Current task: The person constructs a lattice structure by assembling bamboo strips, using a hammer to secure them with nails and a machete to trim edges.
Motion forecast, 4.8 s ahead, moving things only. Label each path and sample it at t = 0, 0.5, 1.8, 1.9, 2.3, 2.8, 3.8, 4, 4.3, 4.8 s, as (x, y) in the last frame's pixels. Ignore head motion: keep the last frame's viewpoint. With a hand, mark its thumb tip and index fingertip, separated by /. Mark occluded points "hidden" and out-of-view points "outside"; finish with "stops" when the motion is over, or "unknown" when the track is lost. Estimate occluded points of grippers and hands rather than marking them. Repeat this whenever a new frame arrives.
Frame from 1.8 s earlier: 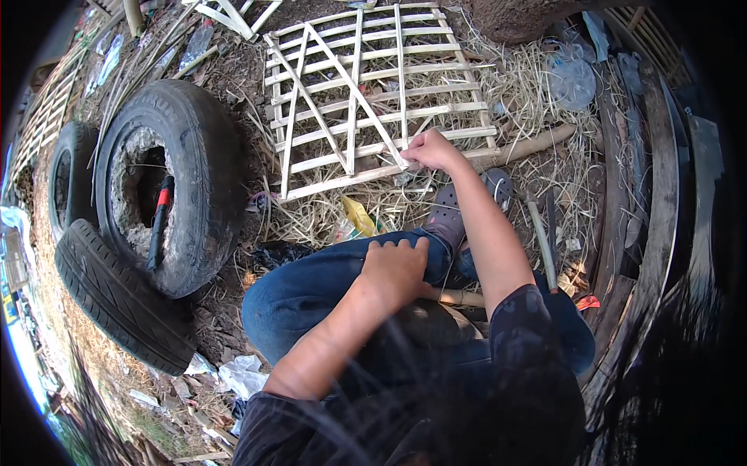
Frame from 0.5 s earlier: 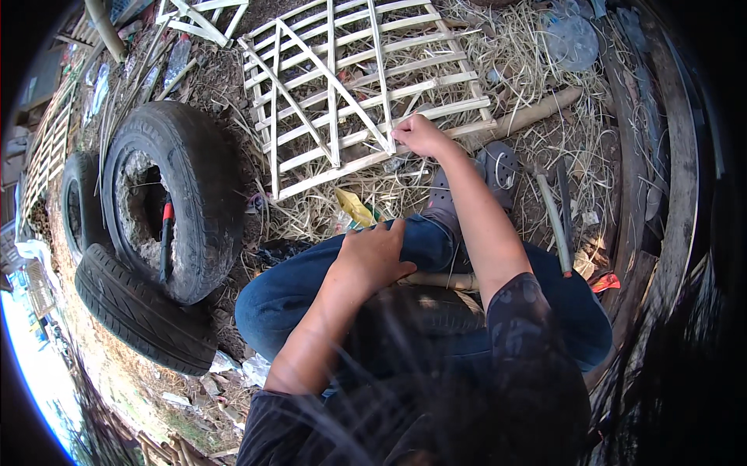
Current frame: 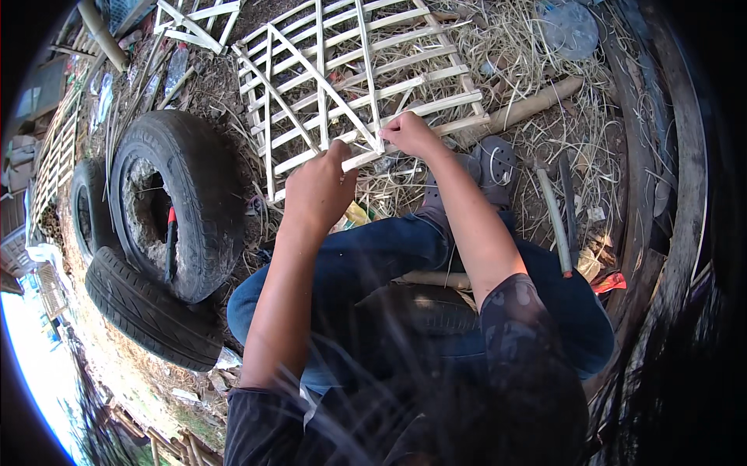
bamboo lattice panel: (348, 89) (342, 68) (356, 74) (351, 71) (353, 74) (351, 77) (343, 93) stops
hammer with pale handle: (553, 214) (553, 214) (553, 204) (551, 202) (564, 202) (445, 185) (449, 176) (442, 179) (449, 179) (451, 181)
left hand: (357, 173)/(348, 153) (379, 103)/(382, 95) (386, 107)/(390, 97) (384, 106)/(388, 97) (389, 107)/(393, 98) (387, 105)/(390, 96) (396, 109)/(400, 94) (394, 108)/(398, 94) stops
right hand: (380, 136)/(386, 136) (373, 137)/(382, 142) (553, 227)/(570, 215) (551, 226)/(564, 217) (561, 231)/(563, 235) (446, 222)/(453, 241) (449, 211)/(446, 235) (445, 210)/(444, 235) (447, 214)/(444, 238) (448, 217)/(446, 241)

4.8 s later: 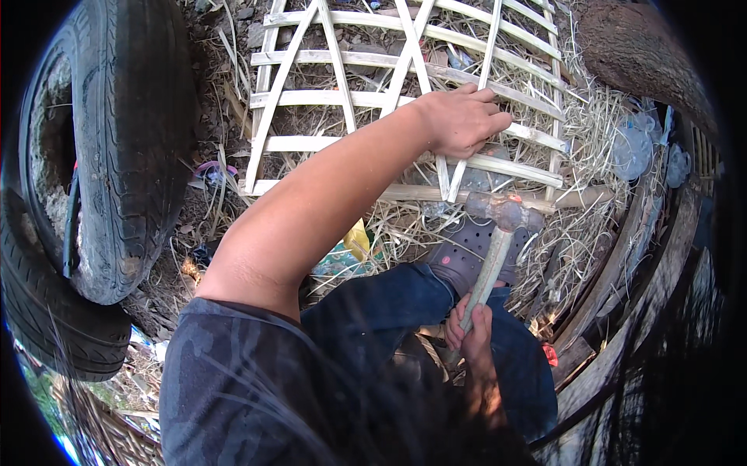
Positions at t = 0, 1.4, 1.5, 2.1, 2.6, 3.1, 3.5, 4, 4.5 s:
hammer with pale handle: (494, 257) (492, 254) (492, 255) (482, 246) (491, 253) (493, 255) (489, 252) (486, 250) (496, 251)

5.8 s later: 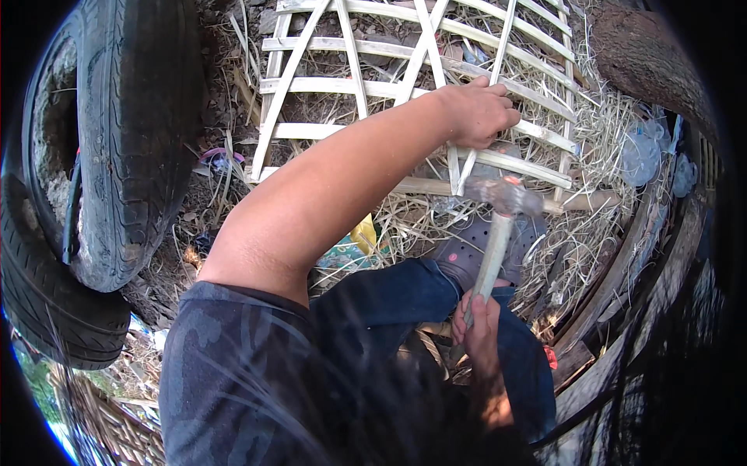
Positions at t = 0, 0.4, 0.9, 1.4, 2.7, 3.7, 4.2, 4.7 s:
bamboo lattice panel: (420, 58) (421, 61) (417, 61) (417, 60) (424, 73) (419, 75) (415, 77) (452, 80)
hammer with pale handle: (495, 247) (503, 256) (499, 247) (489, 236) (498, 247) (476, 246) (486, 242) (526, 293)
left hand: (486, 129)/(494, 123) (490, 127)/(498, 122) (486, 127)/(495, 121) (488, 126)/(496, 121) (494, 122)/(509, 110) (514, 116)/(513, 90) (509, 110)/(505, 89) (493, 108)/(498, 91)
right hand: (480, 294)/(463, 309) (477, 296)/(462, 313) (480, 291)/(463, 308) (475, 277)/(459, 290) (475, 282)/(456, 293) (467, 285)/(450, 298) (474, 287)/(460, 304) (509, 344)/(498, 357)

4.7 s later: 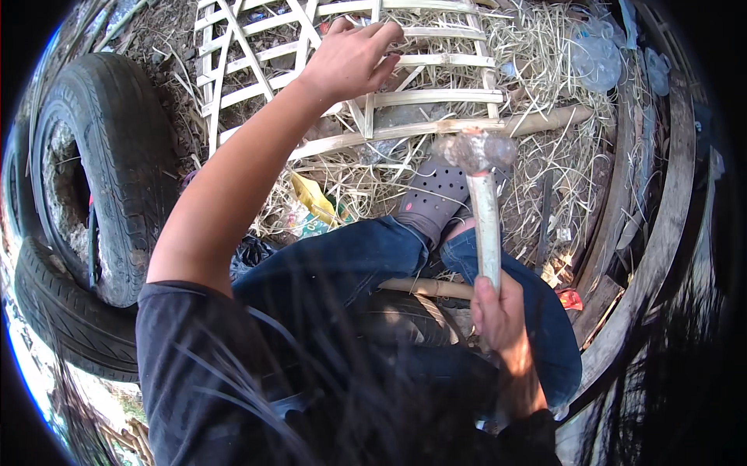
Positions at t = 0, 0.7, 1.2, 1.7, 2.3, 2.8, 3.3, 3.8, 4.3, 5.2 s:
bamboo lattice panel: (344, 52) outside outside outside outside outside (280, 190) (321, 241) (510, 381) outside
hammer with pale handle: (486, 219) (578, 300) (580, 328) (579, 322) (548, 298) (562, 306) (590, 291) (604, 312) (592, 239) (562, 276)
left hand: (391, 60)/(389, 44) (333, 138)/(298, 40) unknown
right hand: (481, 277)/(477, 296) (546, 323)/(536, 332) (542, 338)/(531, 342) (544, 343)/(533, 346) (518, 352)/(520, 341) (529, 363)/(527, 358) (542, 343)/(536, 341) (558, 334)/(555, 328) (575, 250)/(583, 247) (557, 230)/(559, 216)

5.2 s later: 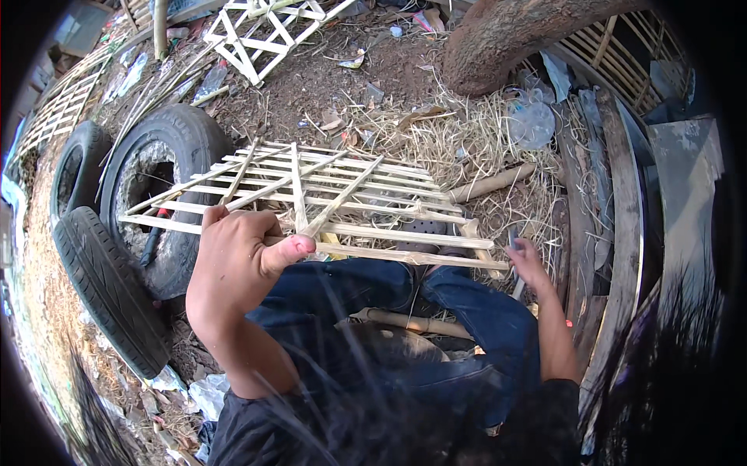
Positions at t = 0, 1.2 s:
bamboo lattice panel: (327, 196) (359, 91)
left hand: (320, 247)/(270, 246) (309, 156)/(284, 137)
right hand: (511, 251)/(515, 244) (425, 158)/(431, 142)

